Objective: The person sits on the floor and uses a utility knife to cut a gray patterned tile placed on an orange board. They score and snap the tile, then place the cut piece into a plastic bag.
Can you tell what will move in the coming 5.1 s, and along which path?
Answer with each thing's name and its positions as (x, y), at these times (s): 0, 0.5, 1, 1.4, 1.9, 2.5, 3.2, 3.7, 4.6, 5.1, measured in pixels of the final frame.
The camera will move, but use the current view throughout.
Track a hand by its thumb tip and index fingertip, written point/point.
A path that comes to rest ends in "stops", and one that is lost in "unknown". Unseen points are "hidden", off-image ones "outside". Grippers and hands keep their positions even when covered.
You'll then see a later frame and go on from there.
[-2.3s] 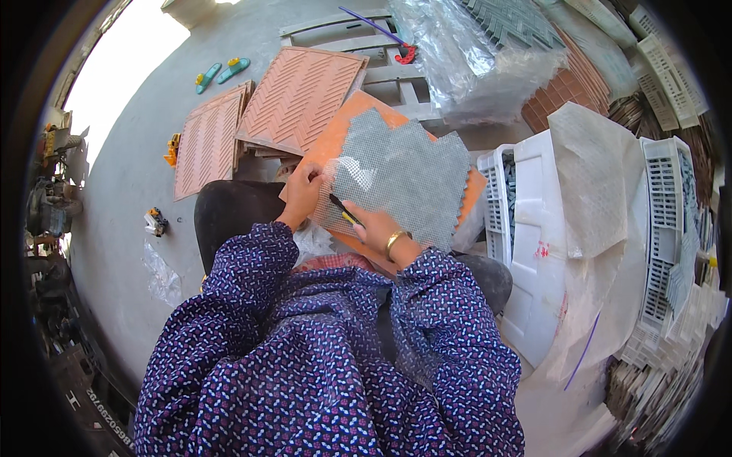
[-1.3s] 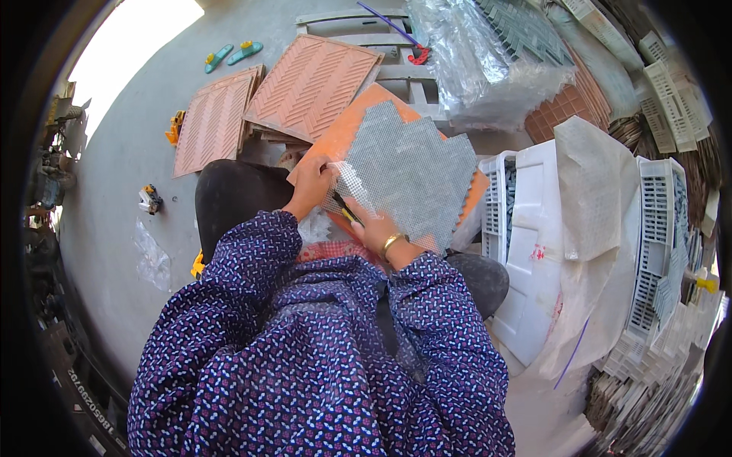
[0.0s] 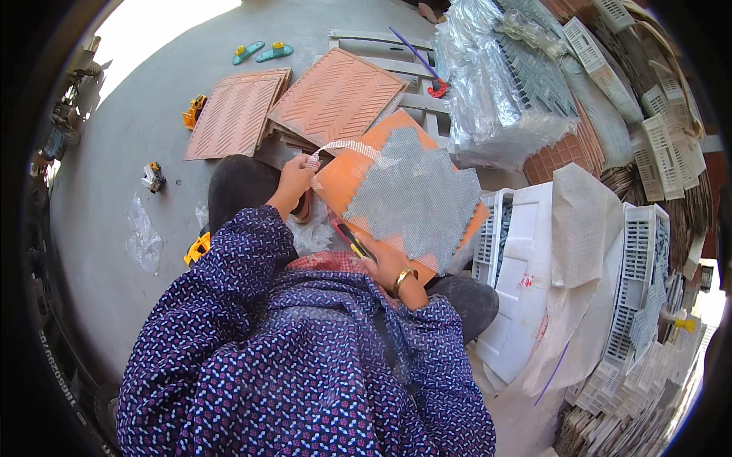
black and yellow utility knife: (353, 242) (416, 224) (447, 166) (458, 203) (427, 202) (403, 153) (401, 165) (406, 184) (401, 182) (377, 184)
gray herringbone mosaic tile sheet: (414, 200) (414, 200) (405, 197) (405, 205) (384, 207) (384, 207) (382, 209) (382, 207) (384, 208) (389, 199)
left hand: (313, 172)/(318, 166) (306, 232)/(304, 232) (354, 230)/(354, 234) (352, 180)/(350, 188) (385, 137)/(384, 137) (388, 141)/(386, 143) (388, 140)/(387, 142) (388, 141)/(386, 140) (389, 150)/(384, 147) (385, 149)/(385, 144)
right hand: (364, 257)/(359, 232) (412, 233)/(426, 206) (446, 184)/(455, 165) (453, 220)/(463, 201) (423, 200)/(434, 177) (407, 167)/(407, 142) (406, 182)/(408, 155) (406, 187)/(409, 161) (397, 181)/(401, 160) (375, 180)/(385, 160)

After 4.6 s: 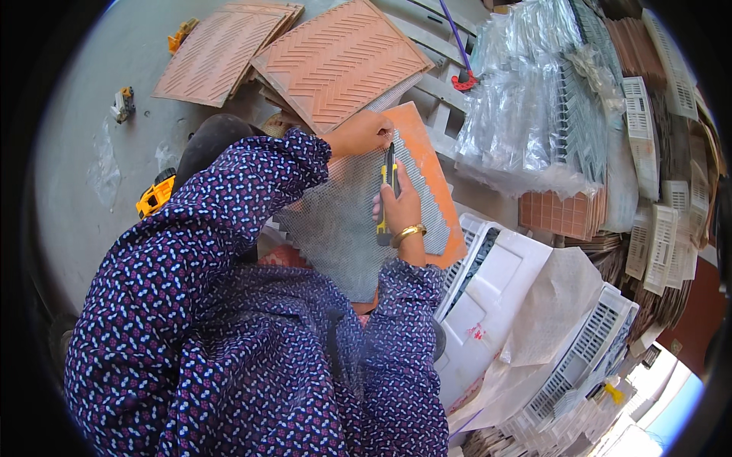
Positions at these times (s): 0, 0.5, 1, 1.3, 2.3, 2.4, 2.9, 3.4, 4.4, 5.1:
black and yellow utility knife: (389, 187) (361, 182) (330, 194) (366, 197) (356, 176) (355, 179) (356, 208) (351, 212) (318, 198) (330, 204)
gray herringbone mosaic tile sheet: (360, 215) (369, 205) (368, 204) (369, 207) (370, 208) (369, 209) (368, 208) (371, 209) (376, 206) (370, 205)
left hand: (387, 144)/(383, 139) (383, 142)/(385, 136) (385, 121)/(384, 113) (348, 131)/(344, 128) (351, 149)/(349, 152) (354, 150)/(348, 150) (353, 160)/(352, 157) (346, 161)/(344, 157) (344, 154)/(343, 151) (309, 152)/(301, 149)
right hand: (385, 187)/(397, 162) (360, 178)/(378, 155) (326, 199)/(341, 169) (359, 201)/(375, 171) (352, 209)/(365, 177) (351, 212)/(365, 180) (354, 215)/(365, 186) (348, 212)/(358, 185) (314, 195)/(333, 170) (325, 220)/(340, 189)

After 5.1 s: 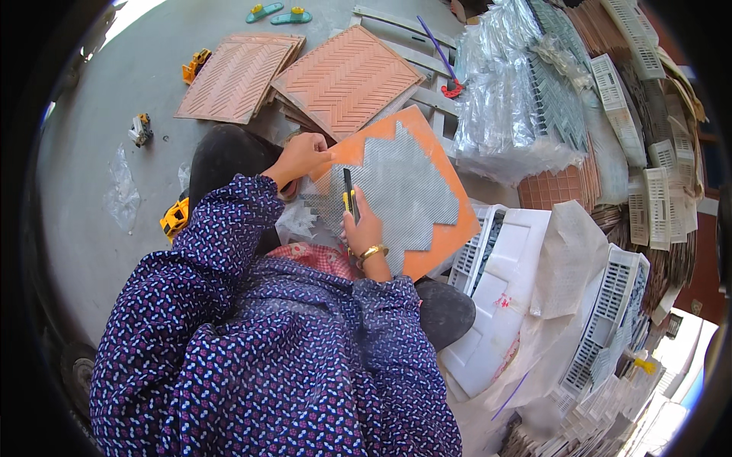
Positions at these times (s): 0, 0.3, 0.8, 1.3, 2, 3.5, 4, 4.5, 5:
black and yellow utility knife: (350, 200) (338, 189) (335, 185) (336, 196) (357, 209) (337, 205) (320, 202) (320, 200) (320, 194)
gray herringbone mosaic tile sheet: (387, 198) (389, 197) (387, 201) (389, 202) (398, 199) (402, 202) (396, 200) stops
left hand: (328, 154)/(319, 154) (327, 177)/(324, 175) (329, 172)/(328, 173) (334, 172)/(331, 173) (353, 165)/(355, 160) (344, 168)/(344, 167) (339, 168)/(340, 160) (337, 159)/(336, 153) (335, 156)/(331, 149)
right hand: (347, 215)/(358, 186) (340, 207)/(346, 176) (318, 211)/(345, 183) (335, 227)/(347, 200) (354, 215)/(364, 192) (334, 209)/(348, 188) (319, 205)/(332, 182) (317, 204)/(326, 180) (319, 197)/(328, 173)

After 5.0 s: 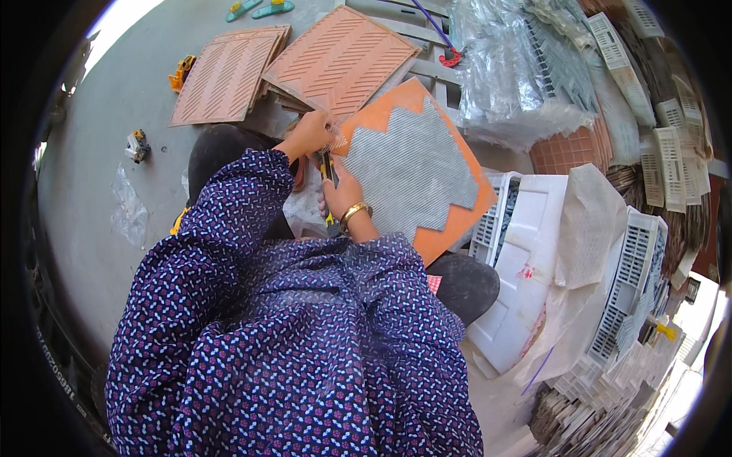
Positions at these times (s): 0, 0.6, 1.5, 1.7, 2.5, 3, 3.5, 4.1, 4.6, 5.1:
black and yellow utility knife: (328, 178) (322, 180) (432, 204) (426, 195) (551, 319) (550, 334) stops
gray herringbone mosaic tile sheet: (407, 171) (401, 171) (396, 170) (396, 170) (399, 171) (397, 170) (422, 154) (403, 163) (388, 174) (378, 176)
left hand: (339, 138)/(333, 131) (336, 131)/(332, 126) (314, 222)/(313, 197) (315, 210)/(315, 198) (347, 229)/(378, 195) (359, 207)/(376, 195) (413, 180)/(417, 176) (369, 111)/(364, 112) (351, 144)/(349, 147) (332, 135)/(334, 139)
right hand: (327, 182)/(334, 156) (320, 180)/(325, 154) (426, 203)/(450, 183) (421, 203)/(443, 184) (545, 326)/(563, 318) (446, 248)/(456, 232) (456, 240)/(460, 228) (434, 213)/(433, 199) (443, 197)/(444, 192) (446, 221)/(446, 224)

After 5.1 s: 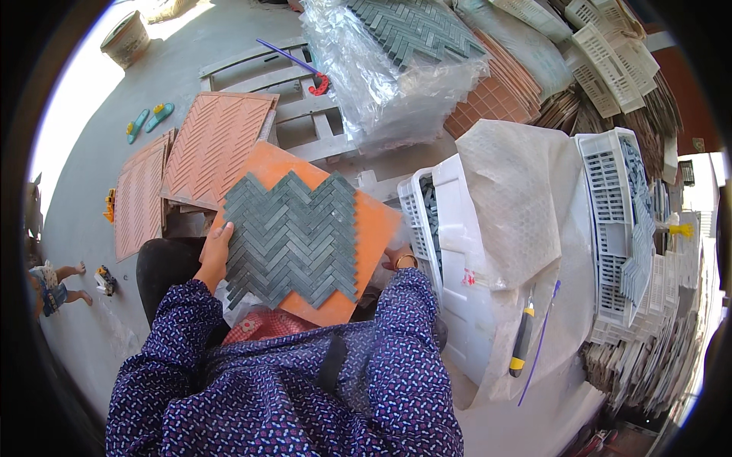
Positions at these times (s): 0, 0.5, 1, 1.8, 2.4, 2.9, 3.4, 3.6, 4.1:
clear plastic bag: (395, 234) (393, 247) (395, 254) (387, 269) (349, 225) (334, 267) (328, 250) (330, 252) (322, 242)
left hand: (227, 225)/(234, 226) (231, 230)/(227, 225) (230, 246)/(219, 232) (369, 249)/(366, 248) (288, 197)/(289, 205) (297, 255)/(280, 210) (303, 195)/(303, 180) (302, 235)/(319, 209) (289, 209)/(296, 199)
right hand: (387, 248)/(390, 249) (413, 229)/(414, 230) (406, 251)/(412, 252) (404, 250)/(409, 250) (391, 234)/(392, 215) (402, 242)/(402, 225) (388, 232)/(399, 213) (386, 219)/(396, 204) (395, 208)/(406, 197)

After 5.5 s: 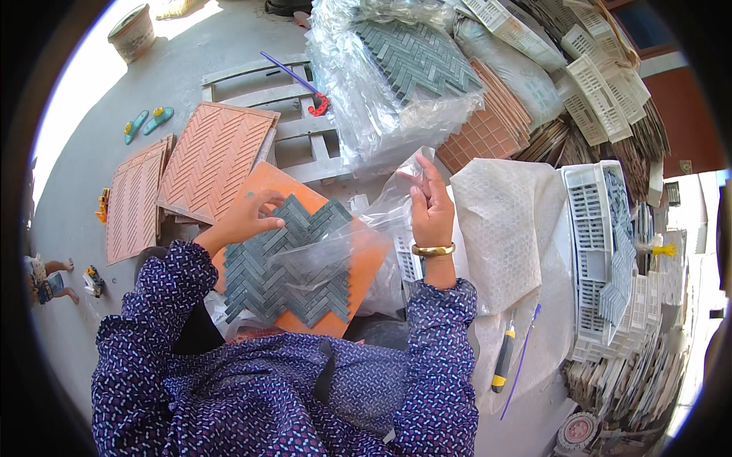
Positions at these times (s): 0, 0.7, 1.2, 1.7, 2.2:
clear plastic bag: (360, 234) (384, 159) (435, 75) (408, 84) (408, 85)
left hand: (283, 223)/(281, 199) (313, 138)/(318, 139) (382, 35)/(374, 37) (402, 85)/(404, 65) (403, 87)/(407, 69)
right hand: (418, 192)/(422, 159) (450, 118)/(450, 89) (410, 68)/(413, 62) (416, 75)/(418, 68) (428, 65)/(437, 67)

